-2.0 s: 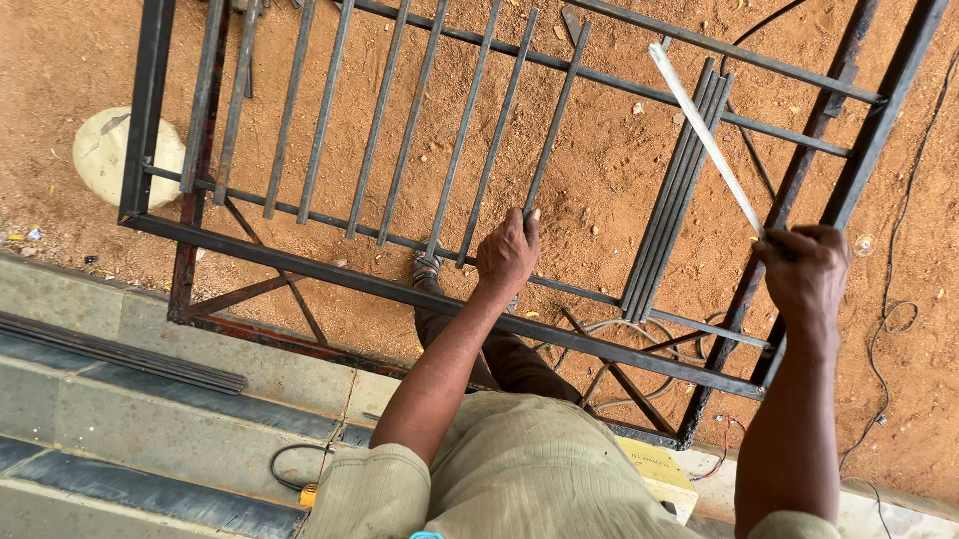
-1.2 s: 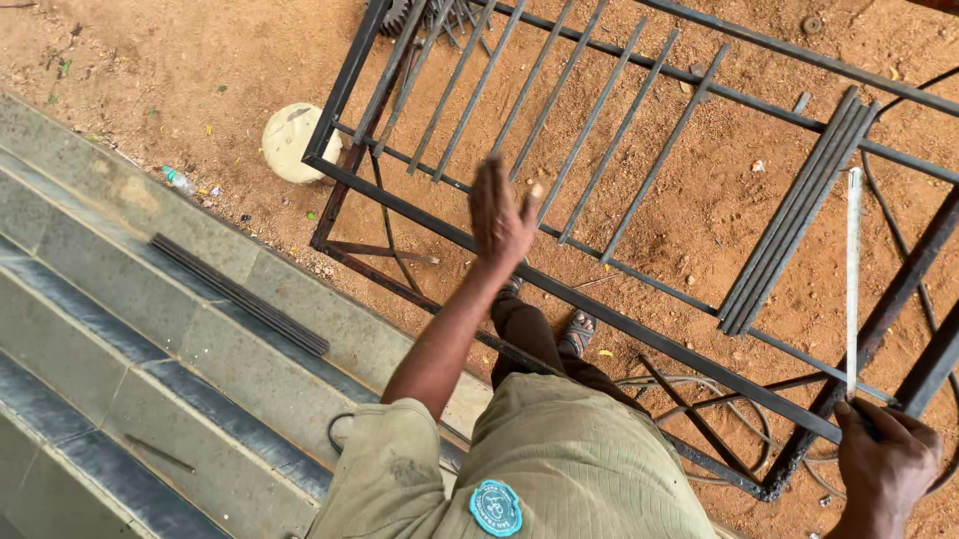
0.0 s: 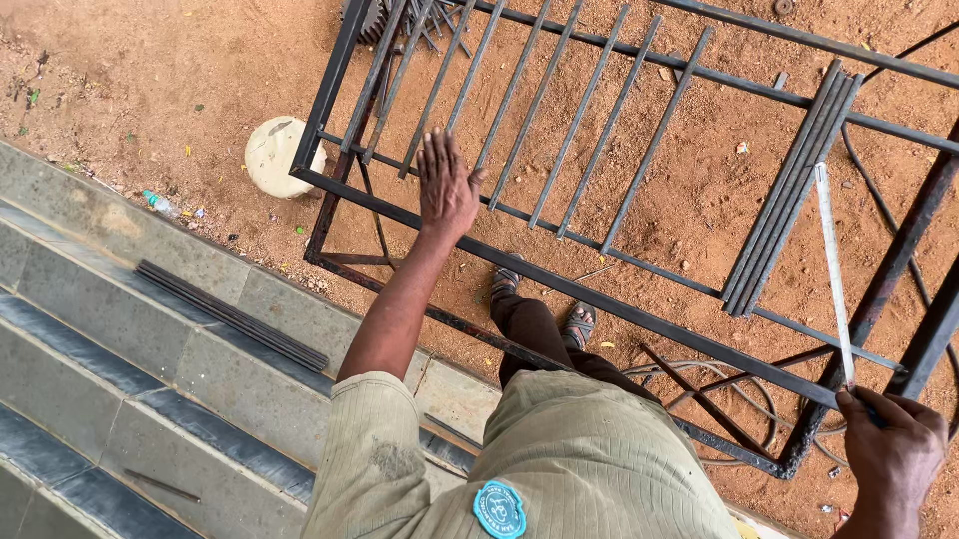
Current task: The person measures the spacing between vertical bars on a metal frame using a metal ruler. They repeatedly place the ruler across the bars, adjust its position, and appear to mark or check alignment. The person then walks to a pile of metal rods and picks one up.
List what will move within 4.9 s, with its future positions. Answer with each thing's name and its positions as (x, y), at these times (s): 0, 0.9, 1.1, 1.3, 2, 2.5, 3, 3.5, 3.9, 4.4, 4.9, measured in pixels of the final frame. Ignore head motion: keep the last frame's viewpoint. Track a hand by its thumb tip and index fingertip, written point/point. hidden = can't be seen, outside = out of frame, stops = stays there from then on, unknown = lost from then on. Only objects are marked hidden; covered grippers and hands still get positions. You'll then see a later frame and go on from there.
blue tape measure: (866, 407) (837, 408) (830, 408) (801, 394) (546, 333) (585, 338) (727, 344) (731, 333) (692, 329) (676, 332) (670, 335)
left hand: (483, 170)/(445, 135) (583, 214)/(553, 169) (581, 213)/(551, 169) (602, 228)/(576, 181) (579, 358)/(542, 282) (566, 315)/(563, 333) (444, 185)/(450, 194) (404, 193)/(407, 197) (391, 195)/(395, 195) (372, 198)/(374, 200) (367, 204)/(375, 204)
right hand: (845, 402)/(866, 398) (815, 399)/(835, 396) (809, 401)/(827, 397) (778, 384)/(793, 375) (567, 321)/(555, 311) (564, 348)/(582, 307) (710, 355)/(715, 340) (712, 343)/(720, 333) (671, 331)/(681, 319) (660, 326)/(664, 320) (658, 330)/(659, 326)

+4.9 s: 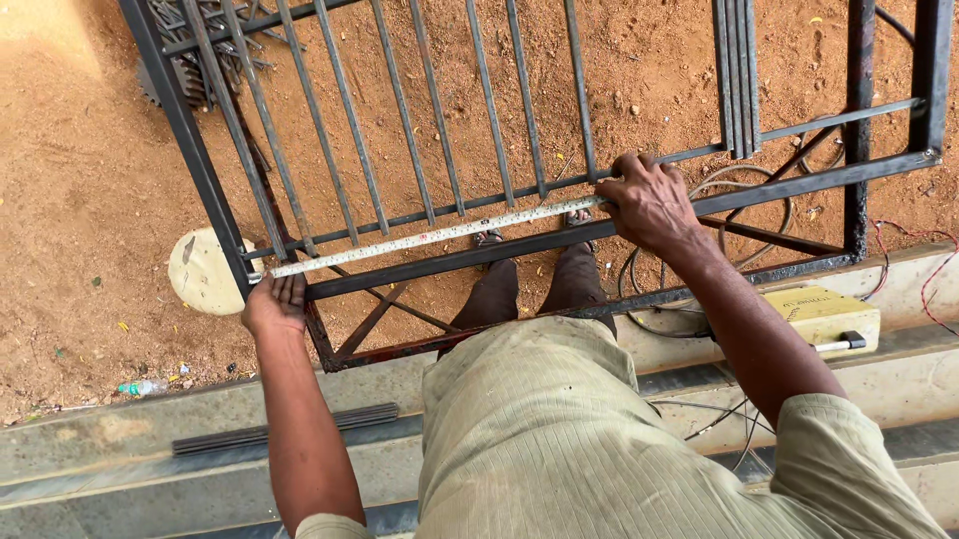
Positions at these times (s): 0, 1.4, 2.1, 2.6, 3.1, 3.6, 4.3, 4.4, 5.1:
blue tape measure: (614, 196) (374, 238) (396, 225) (394, 220) (394, 222) (385, 233) (381, 242) (382, 242) (377, 256)
left hand: (266, 276)/(274, 270) (378, 235)/(368, 230) (411, 219)/(401, 212) (410, 215)/(402, 211) (413, 218)/(404, 212) (405, 229)/(395, 222) (401, 239)/(392, 232) (400, 238)/(390, 231) (396, 250)/(388, 242)
right hand: (602, 202)/(600, 196) (757, 135)/(741, 144) (780, 121)/(772, 137) (773, 128)/(765, 143) (769, 129)/(760, 145) (787, 131)/(770, 139) (781, 135)/(769, 134) (782, 137)/(768, 134) (781, 135)/(777, 134)

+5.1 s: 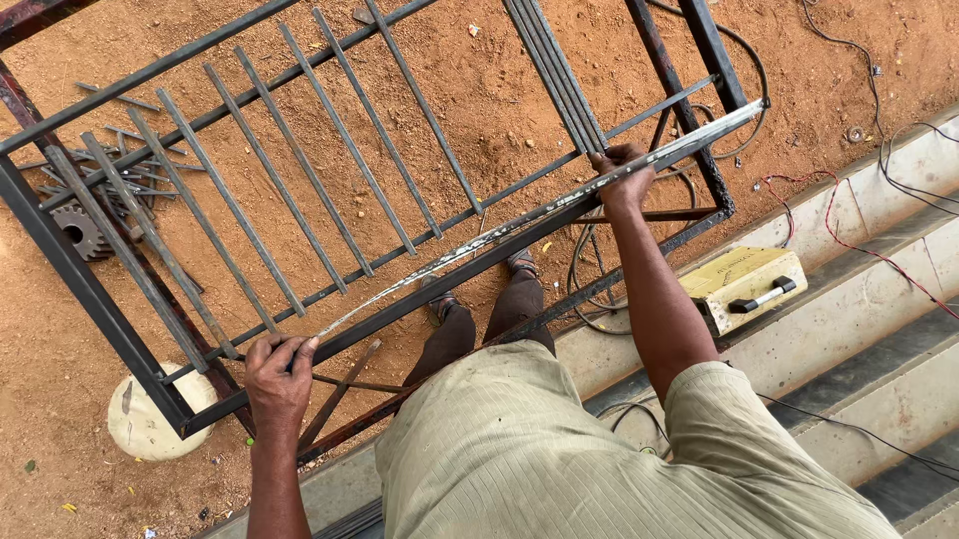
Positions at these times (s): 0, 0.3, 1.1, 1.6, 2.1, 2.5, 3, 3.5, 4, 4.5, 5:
blue tape measure: (294, 358) (294, 354) (293, 358) (295, 356) (297, 360) (296, 355) (303, 331) (308, 327) (308, 323) stops
left hand: (314, 345)/(304, 340) (314, 341)/(304, 337) (316, 347)/(306, 341) (318, 345)/(308, 339) (322, 350)/(312, 345) (320, 344)/(308, 340) (323, 325)/(312, 322) (325, 319)/(313, 314) (330, 313)/(316, 311) stops
right hand: (620, 147)/(616, 147) (617, 145)/(614, 144) (630, 145)/(623, 139) (611, 143)/(610, 134) (598, 149)/(601, 141) (606, 146)/(611, 144) (627, 148)/(625, 144) (620, 146)/(622, 146) (616, 147)/(621, 146) (616, 149)/(620, 147) (532, 202)/(546, 213)

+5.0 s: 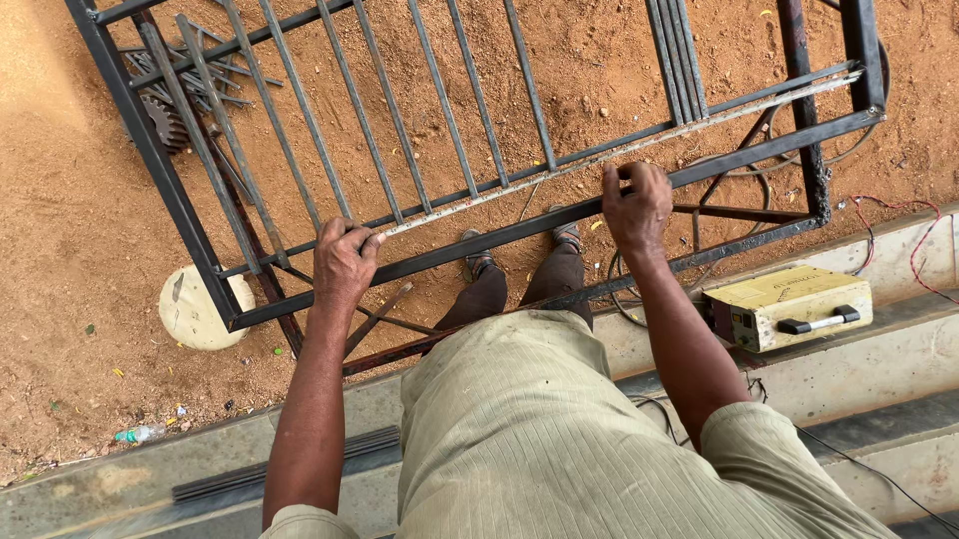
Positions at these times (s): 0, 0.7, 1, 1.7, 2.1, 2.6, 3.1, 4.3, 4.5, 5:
blue tape measure: (361, 246) (361, 245) (359, 245) (360, 246) (359, 247) (360, 248) (355, 263) (481, 292) (512, 283) (632, 230)
left hand: (382, 242)/(371, 238) (381, 241)/(369, 234) (381, 241)/(370, 235) (381, 243)/(370, 237) (381, 243)/(371, 237) (383, 243)/(371, 236) (380, 257)/(371, 249) (488, 265)/(487, 275) (501, 240)/(503, 269) (603, 195)/(626, 214)
right hand: (609, 166)/(621, 181) (539, 190)/(562, 201) (536, 191)/(559, 201) (535, 190)/(557, 202) (535, 191)/(557, 203) (535, 192)/(557, 204) (577, 185)/(579, 207) outside/(708, 514) (848, 465)/(856, 441) (622, 259)/(614, 202)

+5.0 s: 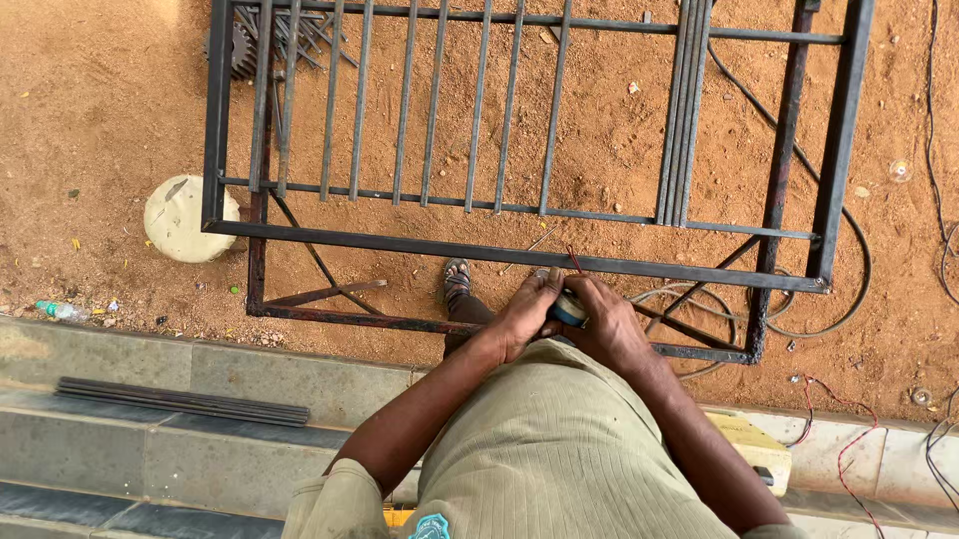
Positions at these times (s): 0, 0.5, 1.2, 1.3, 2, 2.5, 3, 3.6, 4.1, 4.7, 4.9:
blue tape measure: (568, 308) (674, 317) (702, 233) (700, 232) (696, 224) (696, 226) (842, 245) (830, 293) (819, 285) (813, 269) (817, 263)
square steel bar: (673, 108) (673, 108) (673, 108) (673, 108) (673, 108) (673, 108) (673, 108) (641, 97) (629, 94) (603, 108) (608, 107)
left hand: (557, 268)/(571, 294) (507, 226)/(514, 246) (525, 216)/(528, 226) (526, 218)/(530, 227) (529, 223)/(535, 228) (530, 226)/(535, 230) (598, 233)/(587, 241) (640, 165)/(628, 162) (606, 155)/(609, 167) (594, 167)/(607, 179) (600, 168)/(604, 181)
right hand: (550, 329)/(562, 278) (660, 327)/(654, 307) (688, 242)/(694, 230) (686, 239)/(691, 227) (683, 232)/(687, 222) (683, 232)/(685, 223) (812, 245)/(826, 238) (806, 287)/(822, 277) (796, 281)/(809, 269) (792, 271)/(805, 257) (795, 267)/(806, 253)

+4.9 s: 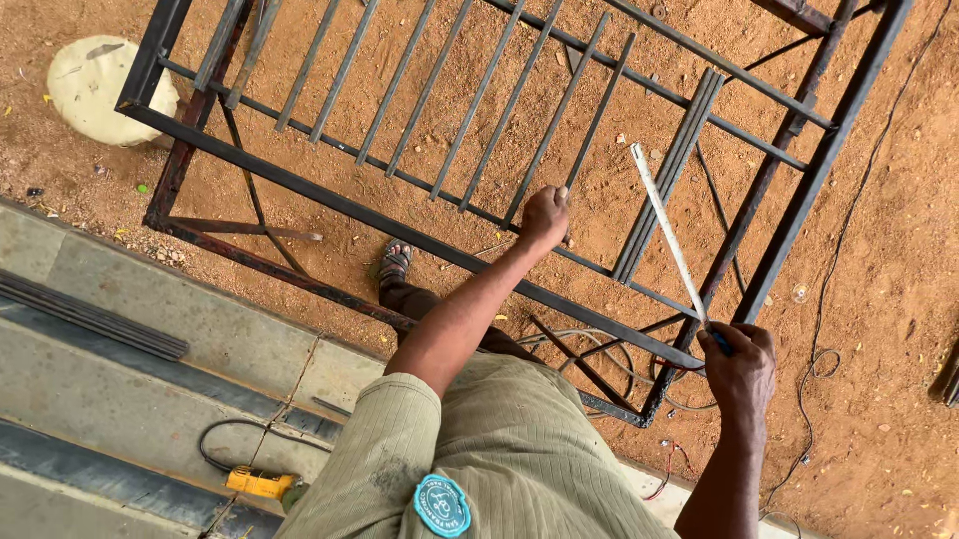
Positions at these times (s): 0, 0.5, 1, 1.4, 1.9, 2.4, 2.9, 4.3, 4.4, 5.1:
blue tape measure: (719, 340) (703, 329) (678, 317) stops
square steel bar: (590, 135) (581, 143) (571, 158) stops
left hand: (565, 192)/(564, 205) (541, 250)/(526, 237) (533, 261)/(519, 250) (530, 261)/(519, 255) (528, 257)/(517, 255) (525, 256)/(514, 256) (523, 257)/(513, 258) (528, 258)/(516, 262) (527, 257)/(516, 259) (528, 255)/(516, 254)
right hand: (700, 338)/(713, 328) (689, 326)/(699, 317) (665, 321)/(670, 309) (658, 317)/(661, 308) stops

